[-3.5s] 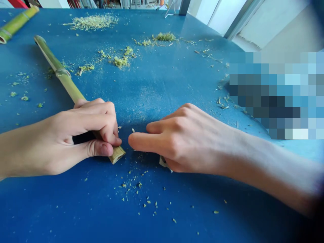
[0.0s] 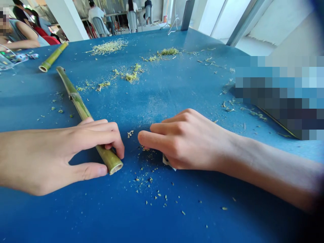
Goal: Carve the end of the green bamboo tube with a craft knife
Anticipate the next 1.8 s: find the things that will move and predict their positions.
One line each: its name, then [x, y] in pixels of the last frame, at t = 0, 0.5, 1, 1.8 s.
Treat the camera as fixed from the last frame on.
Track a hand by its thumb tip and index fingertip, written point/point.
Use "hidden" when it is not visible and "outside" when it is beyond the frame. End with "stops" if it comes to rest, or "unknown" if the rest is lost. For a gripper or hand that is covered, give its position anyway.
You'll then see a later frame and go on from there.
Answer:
green bamboo tube with a node: [84, 113] [86, 115] [81, 120] [79, 121]
craft knife: [166, 160] [171, 160] [180, 185] [162, 200]
left hand: [108, 163]/[114, 152] [112, 158]/[117, 157] [108, 173]/[106, 160] [117, 167]/[117, 174]
right hand: [165, 141]/[152, 146] [164, 140]/[154, 148] [152, 153]/[151, 159] [139, 165]/[149, 176]

